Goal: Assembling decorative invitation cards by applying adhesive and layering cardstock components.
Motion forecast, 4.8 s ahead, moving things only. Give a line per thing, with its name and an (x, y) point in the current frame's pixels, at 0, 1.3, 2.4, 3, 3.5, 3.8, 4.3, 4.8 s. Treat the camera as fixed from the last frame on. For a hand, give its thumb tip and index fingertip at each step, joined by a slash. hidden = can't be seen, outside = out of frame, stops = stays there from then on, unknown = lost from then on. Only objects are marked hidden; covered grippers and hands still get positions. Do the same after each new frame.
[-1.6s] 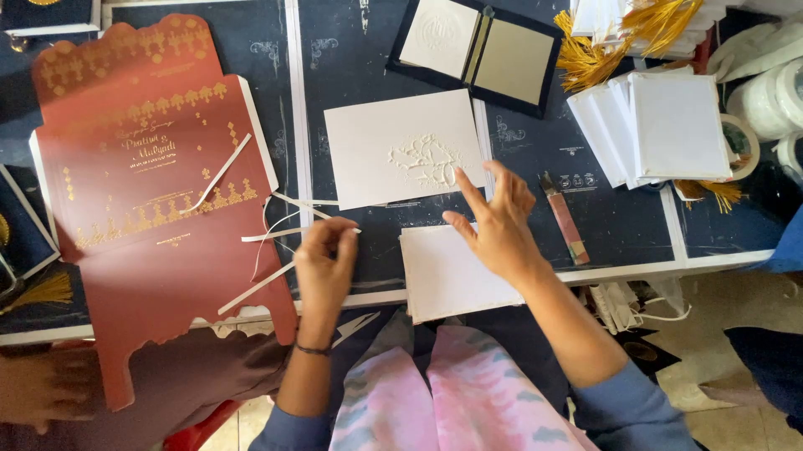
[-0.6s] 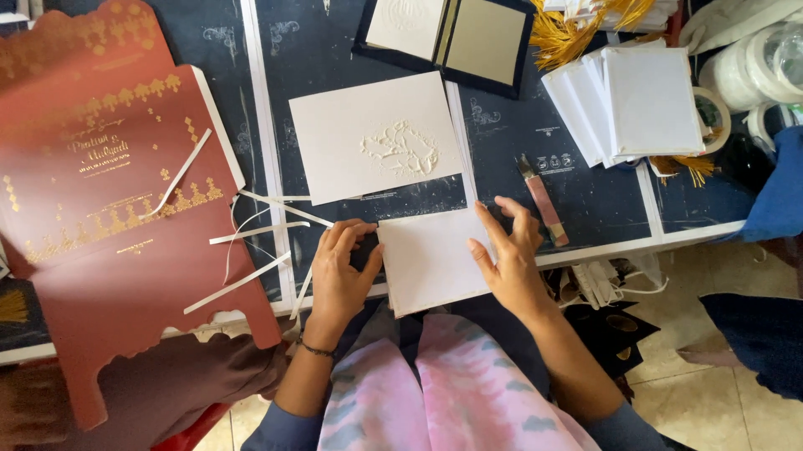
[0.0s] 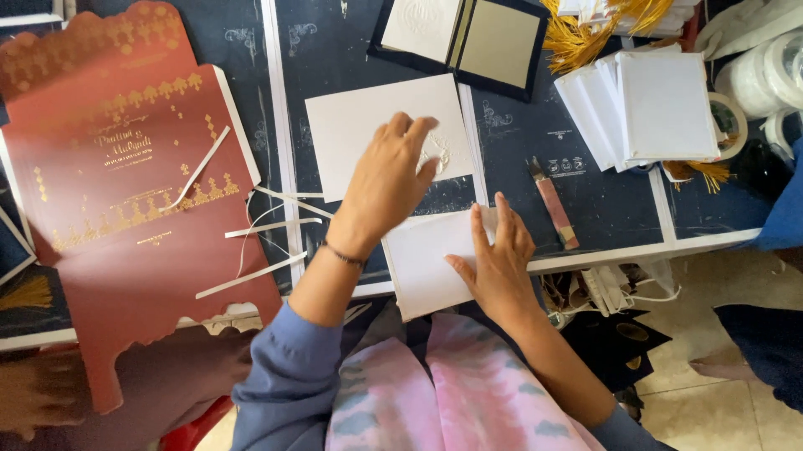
left hand: (432, 160)/(436, 123) (390, 251)/(375, 233) (390, 252)/(376, 232) (393, 261)/(372, 234) (392, 261)/(371, 234) (394, 259)/(372, 231) (392, 260)/(375, 232) (397, 253)/(383, 245)
right hand: (446, 256)/(475, 208) (450, 219)/(433, 188) (445, 252)/(449, 210) (455, 247)/(460, 205) (418, 261)/(419, 220) (434, 257)/(436, 212) (471, 240)/(482, 199) (490, 238)/(499, 205)

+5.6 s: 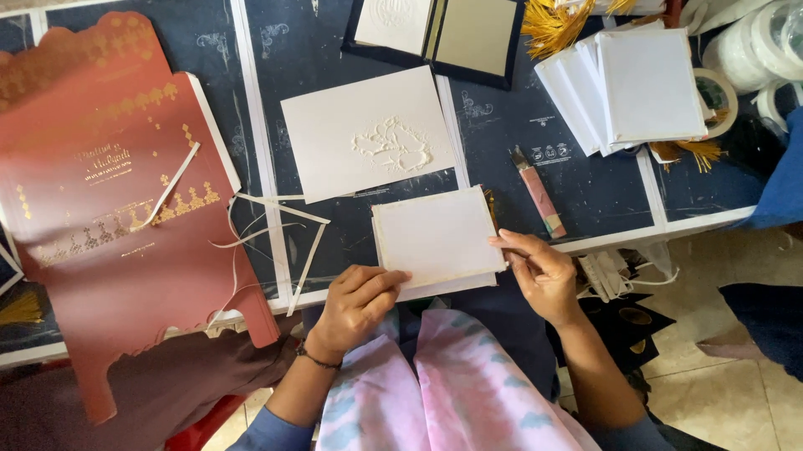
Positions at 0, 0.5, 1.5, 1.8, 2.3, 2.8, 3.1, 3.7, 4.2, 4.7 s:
pink utility knife: (538, 194) (539, 186) (544, 297) (529, 297) hidden hidden hidden hidden hidden (511, 298)
left hand: (400, 290)/(398, 297) (393, 286)/(401, 272) (404, 295)/(402, 283) (454, 322)/(456, 311) (451, 313)/(450, 306) (457, 315)/(445, 306) (464, 300)/(466, 282) (459, 271)/(489, 267) (462, 271)/(489, 268) (471, 277)/(469, 278)
right hand: (504, 252)/(495, 235) (538, 198)/(545, 173) (527, 296)/(522, 275) (525, 300)/(514, 277) (521, 300)/(498, 271) (519, 301)/(495, 271) (519, 300)/(496, 273) (521, 300)/(500, 277) (515, 302)/(498, 274) (505, 303)/(502, 265)

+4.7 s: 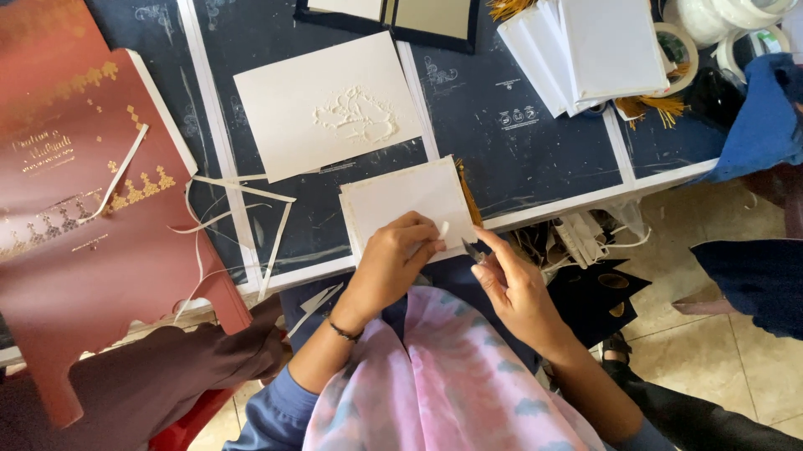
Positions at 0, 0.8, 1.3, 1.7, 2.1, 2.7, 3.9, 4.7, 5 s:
pink utility knife: (484, 262) (411, 278) (387, 311) (397, 335) (391, 321) (513, 194) (512, 178) stops
white tape backing strip: (444, 231) (339, 301) (339, 276) (347, 285) (381, 359) (187, 236) (197, 237) stops
left hand: (442, 244)/(441, 245) (318, 305)/(335, 311) (348, 290)/(361, 299) (350, 297)/(364, 310) (367, 374)/(376, 394) (214, 256)/(216, 231) (327, 236)/(333, 231) stops
right hand: (478, 267)/(473, 230) (420, 296)/(414, 280) (390, 309)/(379, 302) (386, 301)/(376, 296) (386, 297)/(369, 300) (513, 198)/(510, 181) (365, 163)/(398, 125) (373, 131)/(363, 115) (473, 168)/(439, 166)

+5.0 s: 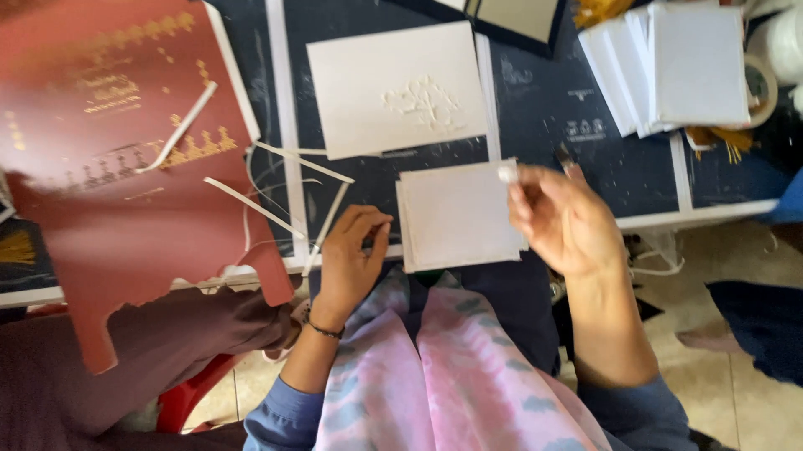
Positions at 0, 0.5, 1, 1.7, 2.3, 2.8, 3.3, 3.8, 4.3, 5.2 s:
left hand: (385, 225)/(391, 221) (404, 249)/(413, 245) (400, 249)/(414, 248) (395, 243)/(412, 248) (397, 249)/(408, 249) (393, 246)/(405, 248) (394, 247)/(406, 247) (396, 245)/(408, 248) (396, 244)/(409, 248) (412, 256)/(413, 239)
right hand: (551, 176)/(513, 169) (534, 282)/(526, 242) (489, 284)/(495, 246) (426, 294)/(410, 263) (468, 167)/(456, 130) (467, 136)/(452, 122) (443, 281)/(415, 256) (438, 280)/(413, 257) (532, 277)/(535, 245) (528, 266)/(537, 242)

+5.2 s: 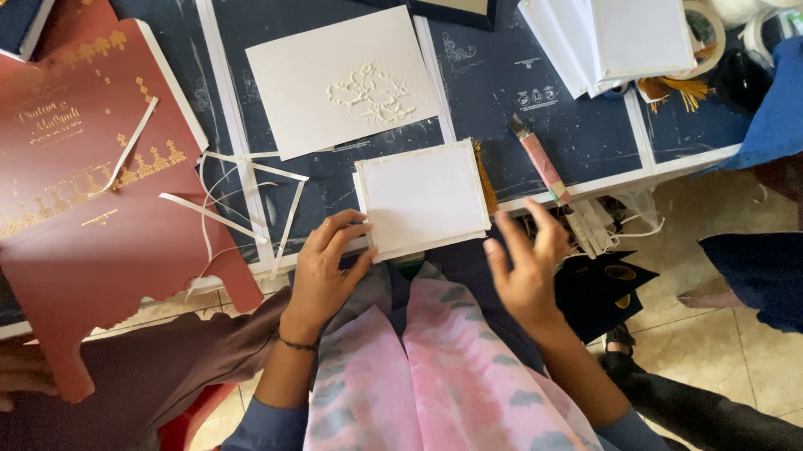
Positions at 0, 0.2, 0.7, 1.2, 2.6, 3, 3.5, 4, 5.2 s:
white booklet with gold tassel: (423, 198) (423, 198) (421, 189) (606, 73) (646, 25) stops
pink utility knife: (540, 160) (540, 160) (540, 160) (540, 160) (445, 245) hidden hidden hidden hidden
left hand: (372, 246)/(370, 229) (384, 253)/(372, 224) (385, 251)/(376, 224) (396, 270)/(377, 231) (378, 250)/(379, 246) (371, 250)/(380, 239) stops
right hand: (491, 242)/(497, 216) (501, 218)/(501, 196) (475, 193)/(473, 188) (676, 128)/(694, 132) (436, 249)/(430, 237) (416, 263)/(393, 238) stops

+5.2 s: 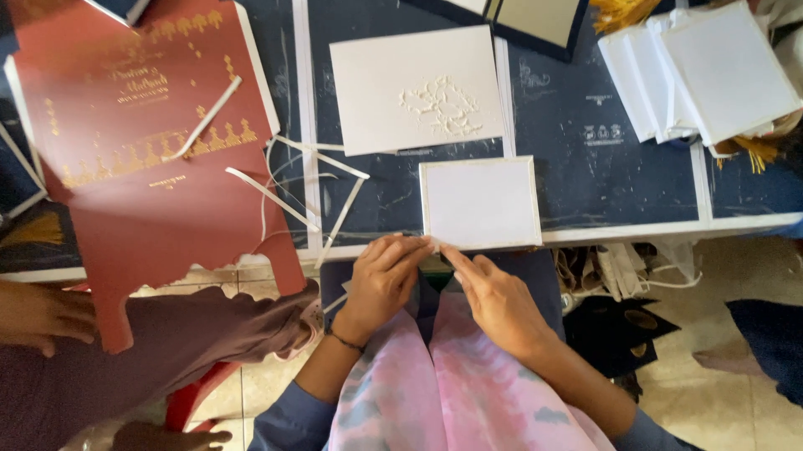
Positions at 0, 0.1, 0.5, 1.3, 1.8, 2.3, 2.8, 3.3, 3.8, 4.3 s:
pink utility knife: hidden hidden hidden (457, 266) (503, 263) (536, 259) (547, 261) (553, 267) (563, 258) (571, 254)
white tape backing strip: hidden hidden hidden hidden hidden hidden (525, 242) (499, 233) (470, 223) (436, 211)
left hand: (420, 259)/(434, 249) (420, 257)/(434, 247) (423, 250)/(430, 246) (433, 254)/(431, 249) (431, 248)/(431, 250) (428, 253)/(432, 252) (519, 245)/(519, 236) (524, 243)/(513, 248) (526, 244)/(517, 246) (429, 217)/(432, 218)
right hand: (459, 279)/(442, 250) (460, 277)/(442, 251) (455, 276)/(439, 249) (451, 272)/(439, 237) (503, 275)/(500, 242) (532, 269)/(528, 238) (541, 271)/(541, 240) (538, 277)/(543, 256) (555, 261)/(546, 253) (566, 266)/(562, 257)

